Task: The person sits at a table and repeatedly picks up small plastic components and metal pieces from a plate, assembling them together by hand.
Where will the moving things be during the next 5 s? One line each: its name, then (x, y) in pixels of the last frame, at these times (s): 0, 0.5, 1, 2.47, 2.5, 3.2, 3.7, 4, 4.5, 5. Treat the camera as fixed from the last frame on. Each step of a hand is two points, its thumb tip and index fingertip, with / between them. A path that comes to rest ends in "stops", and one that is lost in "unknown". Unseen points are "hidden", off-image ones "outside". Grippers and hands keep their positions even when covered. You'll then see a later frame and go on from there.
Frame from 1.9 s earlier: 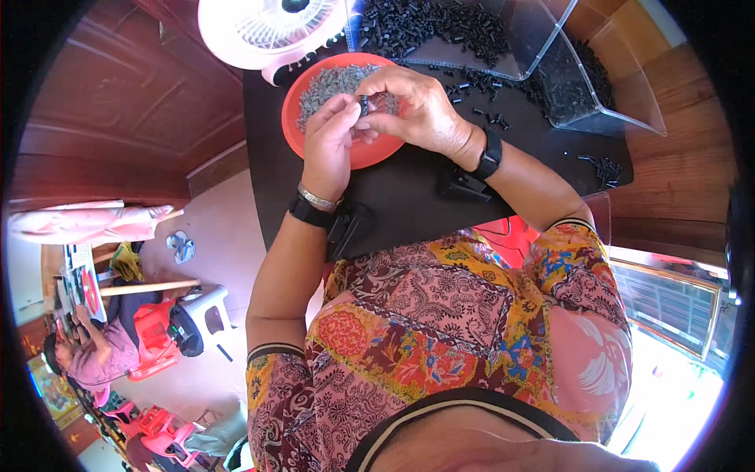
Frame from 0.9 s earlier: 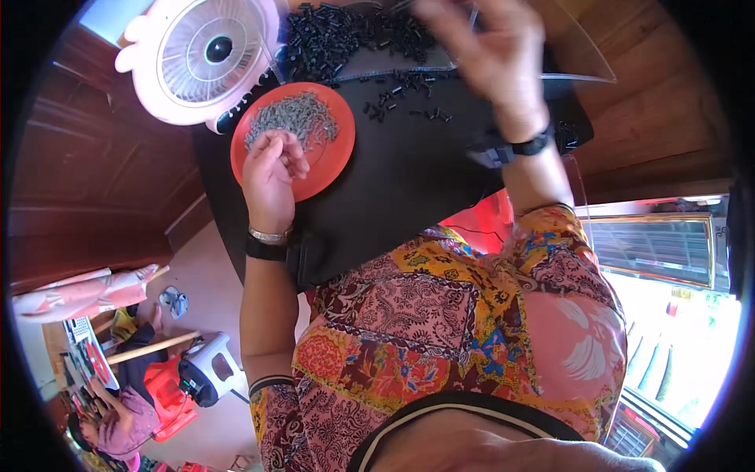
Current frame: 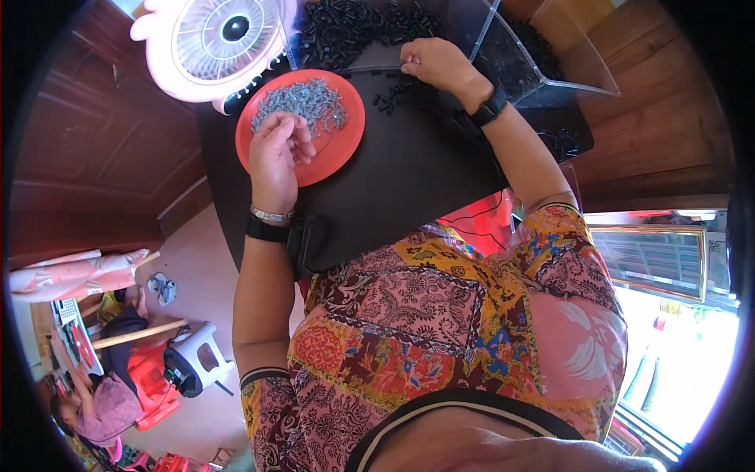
small black plastic component: hidden (391, 67) (319, 113) hidden hidden hidden hidden hidden hidden hidden
small black plastic component: hidden hidden hidden (358, 65) (348, 69) (310, 122) (312, 122) (295, 117) (285, 117) (305, 120)
left hand: (285, 119)/(299, 125) (288, 119)/(302, 125) (301, 119)/(317, 123) (282, 121)/(297, 130) (284, 122)/(299, 128) (302, 125)/(317, 124) (306, 124)/(318, 125) (287, 120)/(298, 121) (275, 119)/(287, 121) (296, 122)/(308, 126)
right hand: (406, 66)/(407, 61) (396, 70)/(387, 60) (325, 110)/(315, 103) (370, 66)/(356, 60) (362, 71)/(348, 65) (324, 131)/(310, 118) (322, 135)/(316, 114) (324, 125)/(318, 111) (333, 127)/(331, 122) (324, 108)/(323, 111)

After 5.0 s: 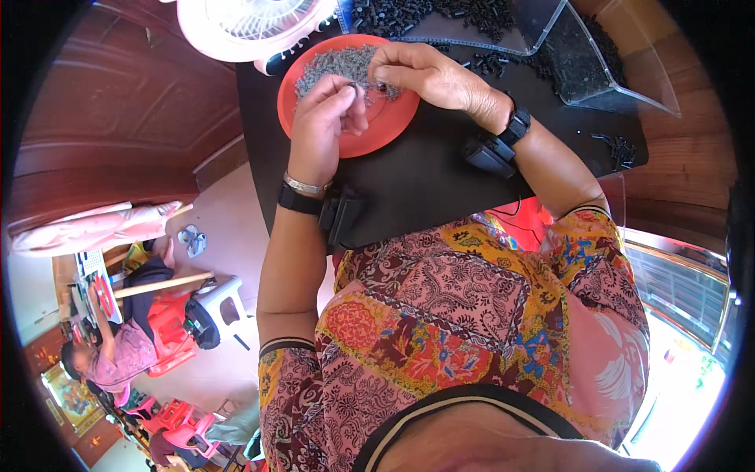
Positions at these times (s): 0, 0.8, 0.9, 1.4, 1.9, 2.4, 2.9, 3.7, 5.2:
small black plastic component: (355, 87) (361, 93) (360, 94) (363, 95) (355, 90) (329, 80) (336, 84) (357, 88) (356, 84)
left hand: (346, 89)/(358, 93) (351, 91)/(365, 93) (350, 92)/(363, 95) (353, 93)/(365, 97) (343, 89)/(354, 93) (317, 82)/(331, 84) (325, 83)/(339, 87) (349, 88)/(363, 93) (351, 92)/(361, 93)
right hand: (377, 76)/(375, 79) (373, 82)/(369, 86) (373, 84)/(369, 85) (377, 72)/(372, 74) (378, 77)/(368, 76) (382, 87)/(379, 83) (382, 91)/(379, 89) (364, 60)/(353, 72) (364, 87)/(364, 73)

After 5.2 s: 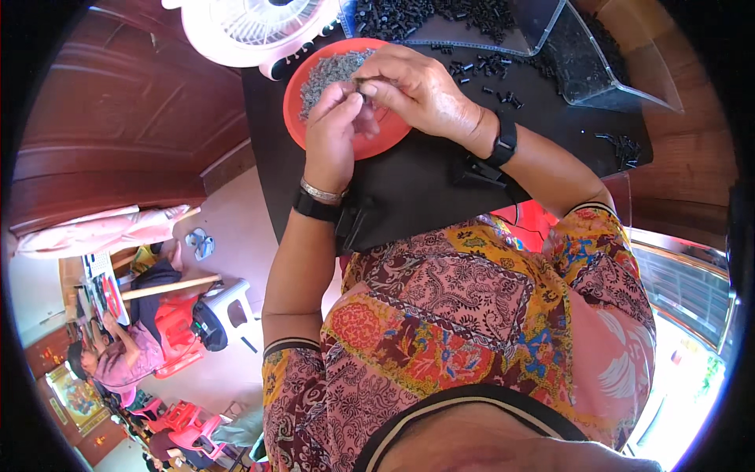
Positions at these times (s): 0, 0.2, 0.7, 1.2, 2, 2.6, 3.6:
left hand: (355, 95)/(365, 96) (355, 92)/(364, 95) (357, 98)/(366, 102) (349, 97)/(361, 99) (354, 104)/(370, 105) (243, 307)/(258, 292) outside
right hand: (368, 90)/(368, 76) (371, 107)/(364, 77) (374, 110)/(366, 84) (366, 112)/(365, 86) (483, 4)/outside (598, 90)/(607, 77) (480, 41)/(526, 24)

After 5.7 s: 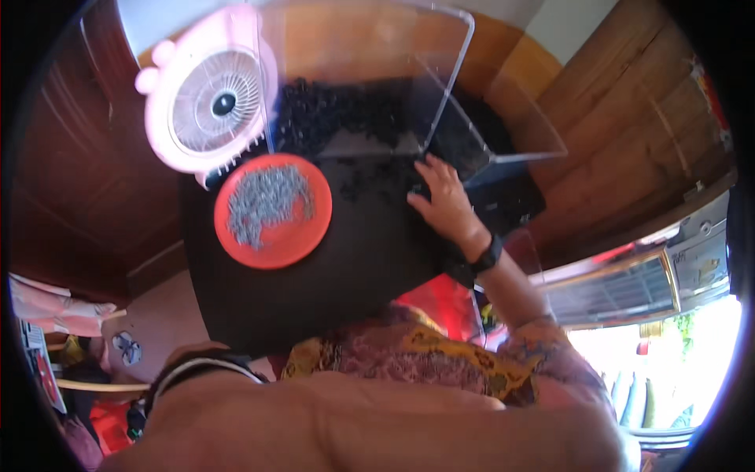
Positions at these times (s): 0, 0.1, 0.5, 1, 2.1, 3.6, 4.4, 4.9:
left hand: (85, 430)/(101, 432) (97, 448)/(115, 449) (118, 465)/(142, 465) outside (193, 338)/(230, 329) (210, 336)/(240, 338) (202, 326)/(225, 318) (200, 334)/(219, 324)
right hand: (413, 200)/(420, 165) (408, 204)/(413, 168) (414, 194)/(415, 159) (415, 199)/(419, 170) (416, 207)/(413, 184) (390, 169)/(395, 140) (387, 190)/(391, 182) (366, 161)/(362, 150)

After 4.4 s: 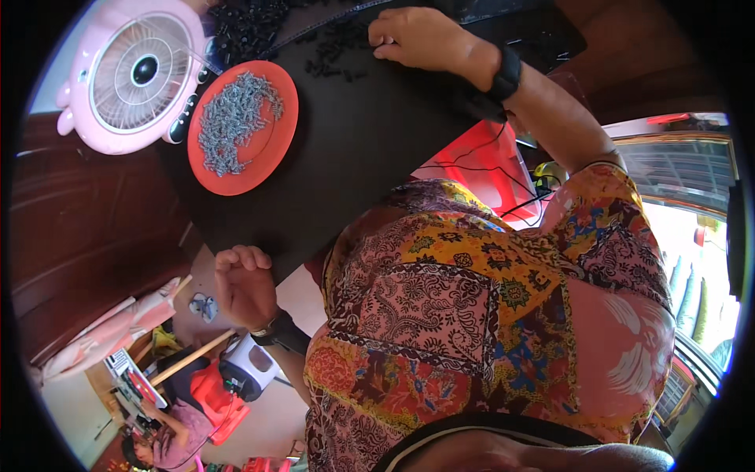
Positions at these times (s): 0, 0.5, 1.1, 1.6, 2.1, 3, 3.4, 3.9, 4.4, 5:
small black plastic component: hidden hidden hidden (246, 88) (224, 131) (206, 138) (204, 137) (228, 136) (229, 135) (213, 139)
left hand: (215, 274)/(233, 258) (216, 282)/(229, 266) (205, 247)/(230, 226) (220, 134)/(243, 124) (218, 136)/(233, 131) (197, 144)/(214, 138) (198, 143)/(215, 139) (221, 143)/(238, 137) (220, 140)/(234, 132) (203, 144)/(218, 135)
right hand: (380, 55)/(385, 45) (343, 31)/(336, 22) (320, 23)/(315, 18) (250, 88)/(241, 86) (228, 130)/(210, 130) (255, 113)/(252, 107) (244, 102)/(240, 100) (219, 113)/(225, 119) (227, 117)/(232, 124) (225, 121)/(225, 121)

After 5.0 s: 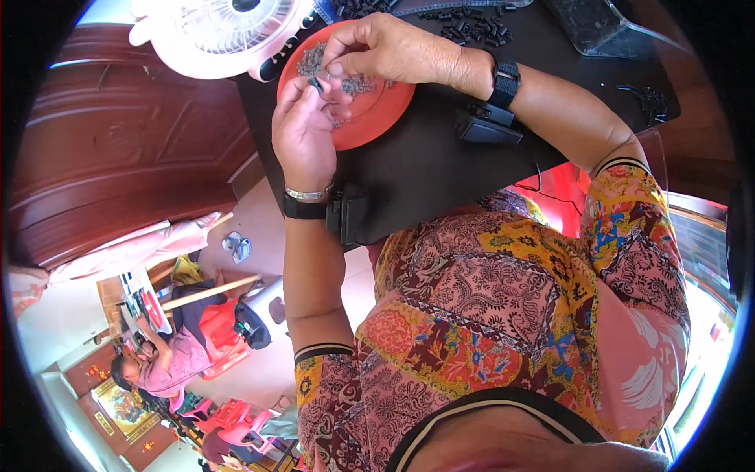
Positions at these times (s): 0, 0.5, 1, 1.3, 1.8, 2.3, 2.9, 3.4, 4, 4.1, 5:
small black plastic component: (316, 85) (316, 85) (316, 85) (317, 81) (323, 85) (331, 87) (325, 88) (325, 88) (339, 90) (351, 90) (333, 82)
left hand: (305, 86)/(323, 82) (303, 88)/(323, 86) (303, 86)/(322, 84) (305, 84)/(324, 82) (313, 87)/(331, 83) (320, 91)/(338, 88) (313, 90)/(331, 91) (313, 89)/(332, 90) (332, 91)/(345, 86) (341, 93)/(352, 86) (328, 87)/(342, 84)
right hand: (331, 71)/(329, 71) (332, 77)/(330, 75) (330, 75)/(333, 70) (329, 73)/(331, 71) (333, 72)/(337, 70) (343, 79)/(345, 76) (337, 65)/(333, 65) (339, 75)/(339, 84) (338, 62)/(342, 68) (341, 70)/(344, 74) (335, 68)/(333, 68)

